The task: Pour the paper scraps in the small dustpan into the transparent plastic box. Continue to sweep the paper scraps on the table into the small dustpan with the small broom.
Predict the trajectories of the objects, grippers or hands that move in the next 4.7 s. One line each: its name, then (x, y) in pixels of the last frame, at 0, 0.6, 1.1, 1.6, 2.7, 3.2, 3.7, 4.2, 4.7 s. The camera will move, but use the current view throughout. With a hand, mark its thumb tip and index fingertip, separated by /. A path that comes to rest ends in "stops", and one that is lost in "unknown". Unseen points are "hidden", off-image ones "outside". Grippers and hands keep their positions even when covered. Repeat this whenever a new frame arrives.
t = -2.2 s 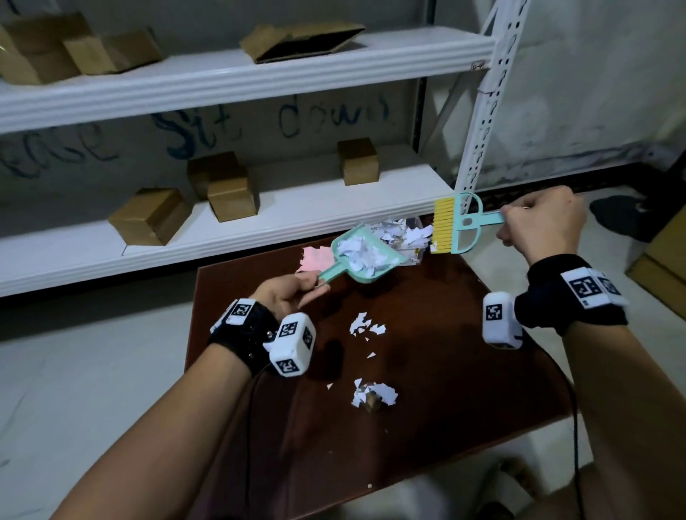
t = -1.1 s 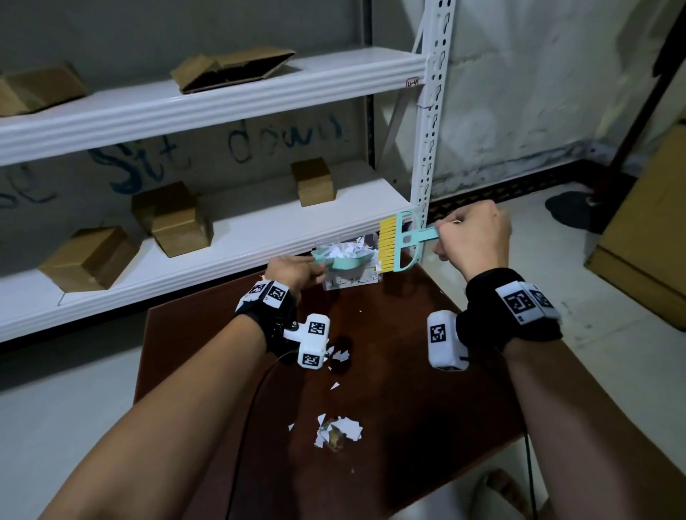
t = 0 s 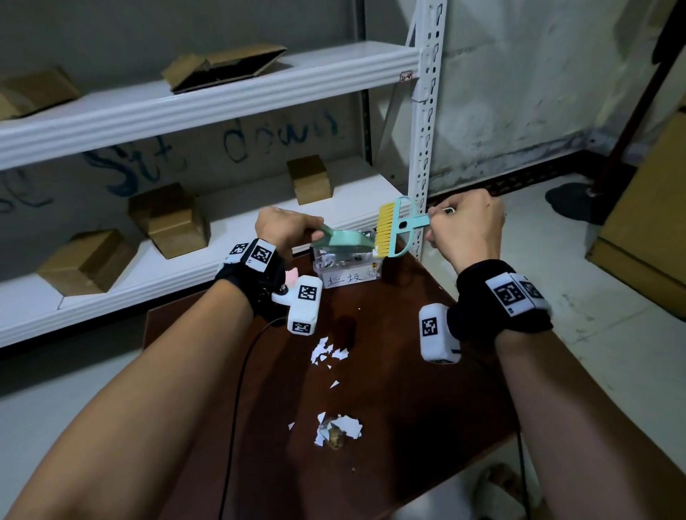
small mint green dustpan: (346, 239) (330, 223) (308, 231) (272, 274) (224, 315) (226, 361) (221, 401) (216, 397) (219, 409)
small mint broom with yellow bristles: (398, 227) (400, 220) (388, 227) (387, 271) (334, 349) (392, 308) (330, 364) (300, 423) (335, 470)
small pile of white paper scraps: (328, 352) (328, 352) (328, 352) (328, 352) (322, 365) (326, 370) (320, 373) (283, 399) (283, 399)
left hand: (325, 224)/(316, 227) (286, 214)/(287, 217) (258, 242)/(260, 237) (214, 306)/(221, 293) (159, 360)/(165, 340) (154, 382)/(163, 367) (149, 405)/(162, 393) (138, 407)/(152, 394) (142, 413)/(157, 400)
right hand: (434, 208)/(429, 213) (439, 201)/(437, 206) (430, 212)/(423, 214) (399, 251)/(399, 254) (338, 325)/(340, 336) (384, 289)/(400, 294) (322, 341)/(340, 355) (302, 369)/(306, 382) (316, 414)/(328, 423)

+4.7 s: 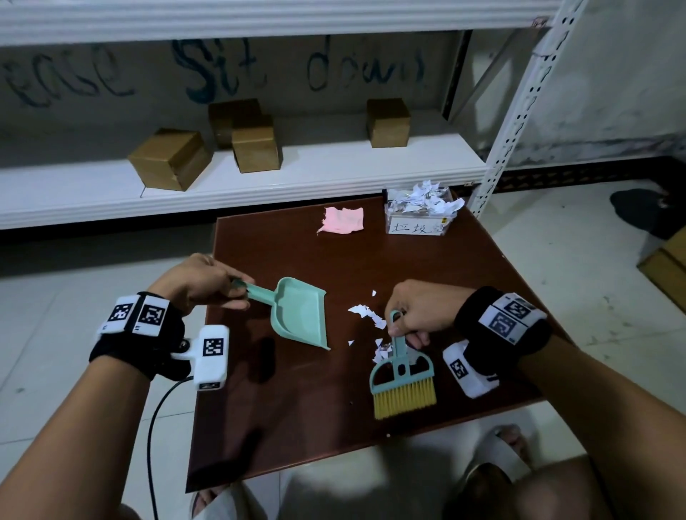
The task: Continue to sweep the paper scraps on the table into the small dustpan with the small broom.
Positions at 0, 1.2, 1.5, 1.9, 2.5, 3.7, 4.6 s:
small mint green dustpan: (297, 311) (314, 319) (321, 322) (339, 322) (316, 316) (330, 333) (328, 333)
small mint broom with yellow bristles: (402, 381) (410, 297) (392, 313) (365, 305) (407, 277) (389, 339) (360, 312)
white paper scraps with brown bit: (388, 353) (388, 353) (377, 322) (354, 331) (319, 320) (333, 335) (330, 335)
left hand: (234, 297)/(246, 290) (260, 317)/(269, 303) (268, 322)/(277, 307) (283, 327)/(292, 312) (254, 319)/(263, 312) (267, 339)/(273, 330) (264, 340)/(271, 330)
right hand: (391, 332)/(401, 342) (393, 261)/(404, 272) (372, 274)/(388, 284) (360, 273)/(371, 290) (399, 244)/(407, 258) (363, 305)/(388, 311) (366, 276)/(371, 296)

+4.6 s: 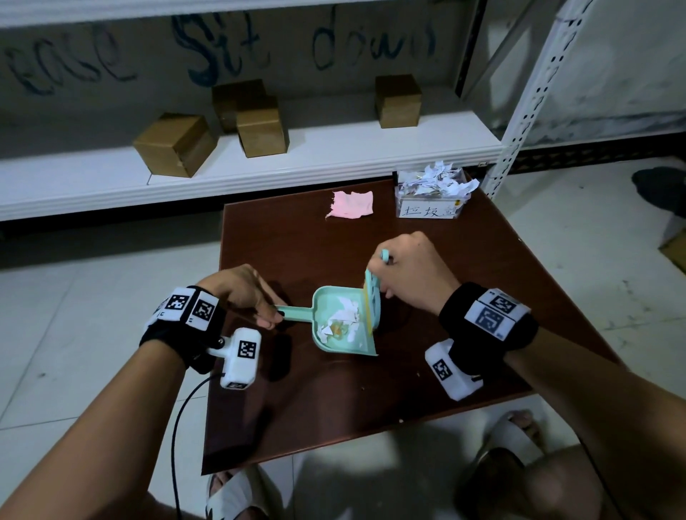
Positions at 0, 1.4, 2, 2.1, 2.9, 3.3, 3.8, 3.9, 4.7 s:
small mint green dustpan: (339, 319) (311, 308) (303, 317) (305, 318) (303, 318) (299, 318) (288, 317) stops
small mint broom with yellow bristles: (372, 298) (401, 308) (357, 322) (343, 321) (360, 317) (351, 319) (342, 321) (322, 311) (328, 301)
white paper scraps with brown bit: (341, 322) (315, 308) (309, 316) (311, 318) (309, 318) (306, 318) (297, 316) stops
left hand: (274, 326)/(281, 317) (242, 311)/(251, 304) (235, 318)/(244, 312) (235, 318)/(246, 312) (232, 317)/(244, 310) (227, 316)/(237, 311) (219, 317)/(230, 309) stops
right hand: (378, 261)/(383, 282) (394, 264)/(406, 276) (330, 283)/(355, 286) (322, 278)/(349, 292) (340, 279)/(369, 287) (327, 277)/(357, 284) (316, 280)/(346, 287) (306, 278)/(334, 292) (321, 259)/(340, 277)

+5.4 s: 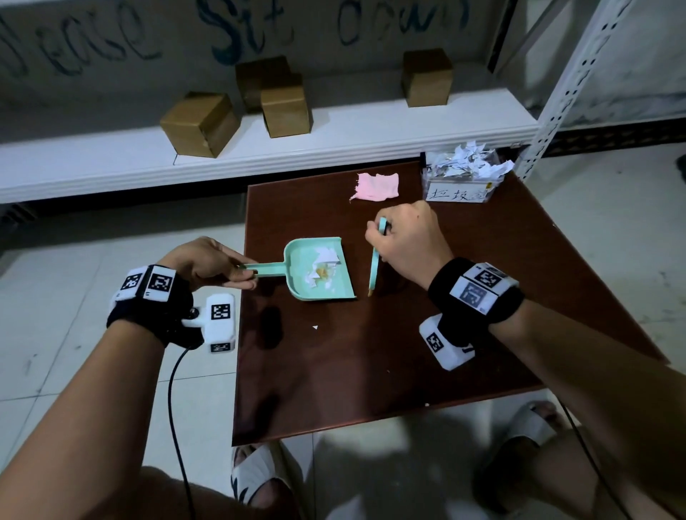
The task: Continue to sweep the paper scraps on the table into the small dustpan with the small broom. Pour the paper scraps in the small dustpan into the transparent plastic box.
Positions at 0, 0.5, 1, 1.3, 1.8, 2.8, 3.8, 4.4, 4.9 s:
small mint green dustpan: (315, 268) (298, 259) (304, 248) (312, 246) (334, 276) (373, 297) (371, 299) (362, 230) (457, 179)
small mint broom with yellow bristles: (375, 265) (359, 286) (332, 322) (385, 297) (454, 266) (406, 257) (413, 265) (465, 197) (567, 108)
white paper scraps with brown bit: (322, 267) (308, 259) (315, 249) (321, 247) (343, 277) (385, 300) (375, 303) (367, 230) (465, 180)
left hand: (244, 280)/(255, 274) (228, 273)/(237, 266) (237, 266)/(247, 258) (244, 261)/(255, 256) (263, 274)/(275, 271) (317, 292)/(322, 282) (315, 293)/(318, 285) (307, 253)/(311, 246) (413, 201)/(409, 197)
right hand: (370, 223)/(391, 242) (364, 227)/(370, 252) (337, 276)/(345, 293) (394, 250)/(399, 267) (449, 215)/(461, 232) (409, 222)/(418, 244) (415, 223)/(431, 244) (496, 155)/(486, 180) (622, 79)/(594, 93)

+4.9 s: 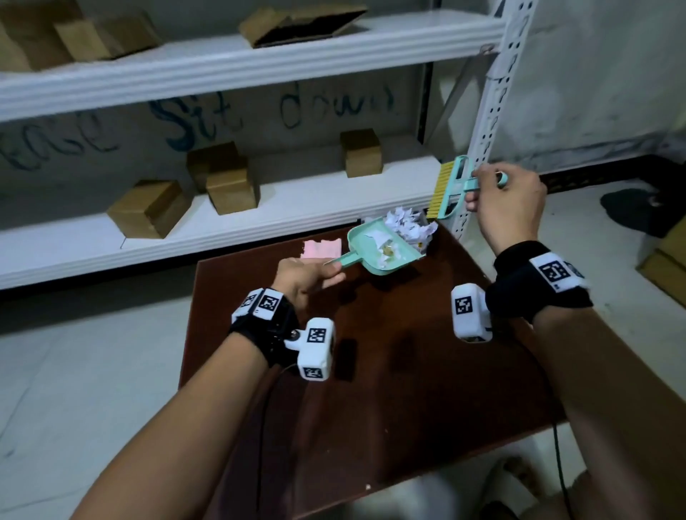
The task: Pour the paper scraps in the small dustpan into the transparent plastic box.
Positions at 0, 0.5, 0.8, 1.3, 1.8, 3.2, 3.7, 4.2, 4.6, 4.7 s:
small mint green dustpan: (378, 248) (387, 232) (390, 233) (388, 231) (386, 228) (385, 237) (383, 228) (377, 228) (368, 224) (366, 224)
small mint broom with yellow bristles: (451, 187) (451, 183) (410, 193) (403, 209) (405, 199) (397, 196) (398, 201) (404, 204) (395, 199) (393, 200)
white paper scraps with brown bit: (385, 248) (396, 228) (398, 226) (395, 221) hidden hidden hidden hidden hidden hidden
left hand: (340, 271)/(338, 266) (365, 246)/(360, 246) (376, 238)/(371, 243) (372, 241)/(365, 242) (371, 241)/(364, 242) (367, 255)/(360, 254) (366, 250)/(359, 249) (359, 248)/(353, 248) (350, 248)/(345, 246) (348, 247)/(343, 245)
right hand: (485, 164)/(469, 174) (486, 163)/(471, 168) (440, 184)/(433, 185) (423, 207)/(417, 204) (432, 194)/(426, 192) (422, 201)/(416, 198) (430, 188)/(422, 194) (426, 197)/(422, 197) (426, 186)/(419, 189) (424, 186)/(418, 192)

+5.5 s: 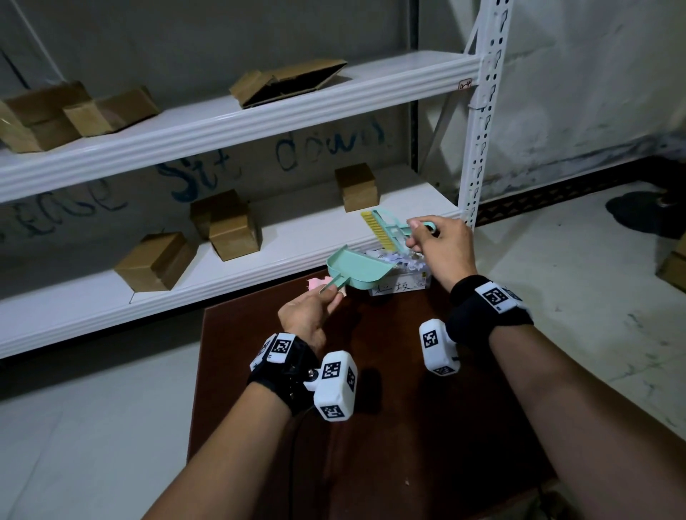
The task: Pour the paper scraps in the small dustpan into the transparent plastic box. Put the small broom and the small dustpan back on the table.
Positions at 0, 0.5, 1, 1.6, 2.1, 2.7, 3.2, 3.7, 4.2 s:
small mint green dustpan: (357, 269) (353, 271) (347, 272) (316, 295) (308, 330) (317, 366) (325, 325) (325, 314) (302, 311)
small mint broom with yellow bristles: (386, 231) (376, 254) (386, 235) (358, 265) (334, 310) (293, 349) (299, 349) (344, 320) (308, 304)
left hand: (337, 293)/(332, 290) (333, 295)/(327, 291) (326, 296)/(322, 292) (284, 324)/(283, 320) (252, 358)/(258, 355) (266, 357)/(275, 357) (272, 359)/(282, 354) (275, 359)/(283, 350) (255, 354)/(261, 344)
right hand: (413, 220)/(407, 226) (402, 239)/(397, 240) (407, 226)/(400, 227) (380, 235)/(379, 252) (346, 269)/(353, 292) (284, 365)/(297, 346) (284, 357)/(306, 351) (293, 354)/(290, 353) (299, 358)/(303, 326)

